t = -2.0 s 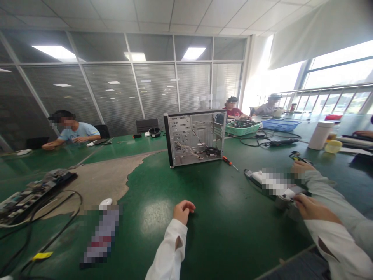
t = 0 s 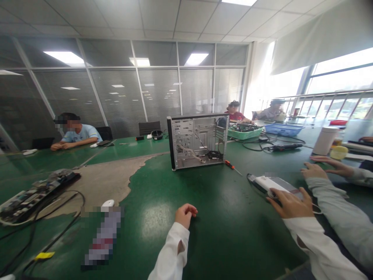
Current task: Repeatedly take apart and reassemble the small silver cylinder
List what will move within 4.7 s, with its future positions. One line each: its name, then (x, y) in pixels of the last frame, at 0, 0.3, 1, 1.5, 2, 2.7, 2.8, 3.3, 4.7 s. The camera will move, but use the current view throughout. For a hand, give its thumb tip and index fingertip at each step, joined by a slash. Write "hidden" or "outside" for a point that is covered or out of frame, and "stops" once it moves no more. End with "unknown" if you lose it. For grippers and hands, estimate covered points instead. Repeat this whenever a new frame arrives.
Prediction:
small silver cylinder: (274, 197) (217, 202) (190, 201) (189, 202) (193, 202) (192, 203) (193, 203) (191, 202) (196, 203)
left hand: (190, 215)/(196, 211) (187, 215)/(192, 206) (192, 209)/(187, 198) (193, 208)/(189, 200) (194, 204)/(192, 199) (190, 199)/(192, 197) (189, 199)/(192, 198) (188, 198)/(192, 202) (191, 198)/(194, 203)
right hand: (268, 198)/(270, 191) (217, 205)/(213, 196) (198, 212)/(193, 193) (196, 214)/(190, 195) (195, 214)/(194, 194) (195, 213)/(194, 198) (194, 213)/(193, 199) (195, 206)/(192, 198) (198, 199)/(194, 199)

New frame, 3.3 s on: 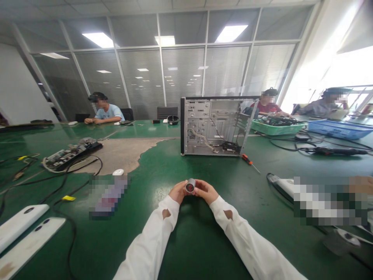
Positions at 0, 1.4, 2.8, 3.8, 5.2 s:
small silver cylinder: (191, 186) (195, 188) (197, 184) (197, 183) (194, 193)
left hand: (188, 181)/(192, 185) (191, 182)/(193, 188) (196, 193)/(193, 191) (195, 189)/(194, 191) (194, 188)/(191, 189)
right hand: (194, 190)/(193, 182) (198, 184)/(195, 183) (203, 178)/(198, 185) (197, 189)/(200, 174) (193, 201)/(193, 190)

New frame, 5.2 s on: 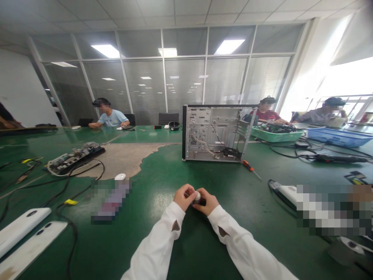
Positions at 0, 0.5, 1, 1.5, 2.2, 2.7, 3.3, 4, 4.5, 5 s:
small silver cylinder: (196, 198) (197, 195) (197, 196) (197, 196) (196, 196) (195, 196) (195, 196) (216, 219) (268, 236) (341, 260)
left hand: (197, 193)/(193, 194) (199, 203)/(197, 191) (199, 205)/(198, 192) (200, 206)/(198, 192) (197, 203)/(196, 192) (196, 206)/(196, 193) (194, 205)/(193, 192) (196, 203)/(194, 191) (194, 199)/(194, 190) (193, 199)/(194, 191)
right hand: (195, 206)/(195, 195) (202, 204)/(195, 186) (199, 195)/(197, 191) (200, 193)/(198, 193) (207, 194)/(205, 193) (217, 196)/(210, 191) (213, 196)/(206, 188) (217, 226)/(213, 206) unknown

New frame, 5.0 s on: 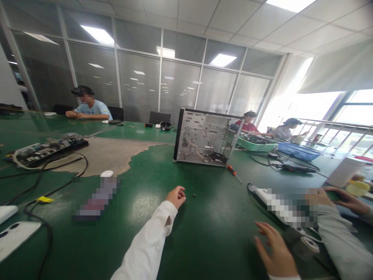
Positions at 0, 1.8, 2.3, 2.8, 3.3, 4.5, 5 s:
small silver cylinder: (293, 237) (293, 237) (293, 237) (291, 233) (222, 202) (185, 191) (185, 191)
left hand: (184, 199)/(185, 191) (184, 198)/(185, 192) (184, 198)/(185, 192) (184, 198)/(185, 192) (182, 198)/(185, 191) (187, 195)/(185, 189) (185, 189)/(184, 186)
right hand: (248, 236)/(245, 220) (310, 240)/(311, 235) (309, 244)/(308, 241) (289, 225)/(287, 222) (224, 202)/(219, 190) (187, 203)/(186, 182) (184, 204)/(187, 182)

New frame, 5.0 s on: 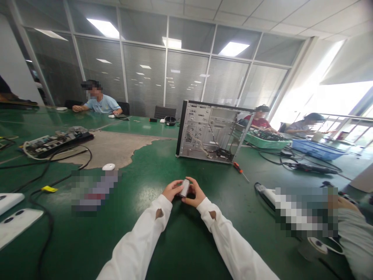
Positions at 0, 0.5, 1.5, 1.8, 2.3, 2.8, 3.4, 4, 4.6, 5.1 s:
small silver cylinder: (185, 188) (183, 189) (189, 185) (191, 183) (190, 184) (186, 187) (184, 187) stops
right hand: (183, 201)/(187, 179) (182, 198)/(185, 184) (194, 181)/(187, 190) (198, 179)/(187, 188) (189, 185)/(189, 186) (185, 197)/(190, 180) (183, 199)/(187, 179) (185, 200)/(188, 179) (185, 198)/(187, 178) (188, 192)/(184, 186)

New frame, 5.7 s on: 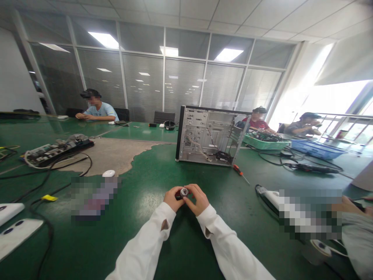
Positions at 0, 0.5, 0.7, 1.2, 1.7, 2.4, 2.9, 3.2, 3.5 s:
left hand: (185, 200)/(187, 191) (175, 195)/(175, 184) (171, 192)/(172, 183) (179, 199)/(183, 190) (188, 205)/(189, 195) (176, 198)/(179, 187) stops
right hand: (187, 198)/(184, 189) (197, 190)/(198, 184) (201, 188)/(202, 186) (194, 188)/(194, 186) (188, 194)/(188, 194) (197, 199)/(193, 197) (204, 194)/(199, 191) stops

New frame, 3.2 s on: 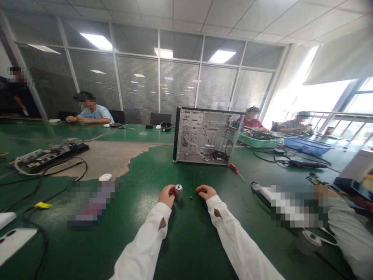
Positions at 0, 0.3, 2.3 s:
left hand: (172, 198)/(177, 188) (171, 198)/(177, 189) (175, 199)/(183, 197)
right hand: (201, 194)/(197, 191) (201, 194)/(197, 192) (280, 215)/(275, 205)

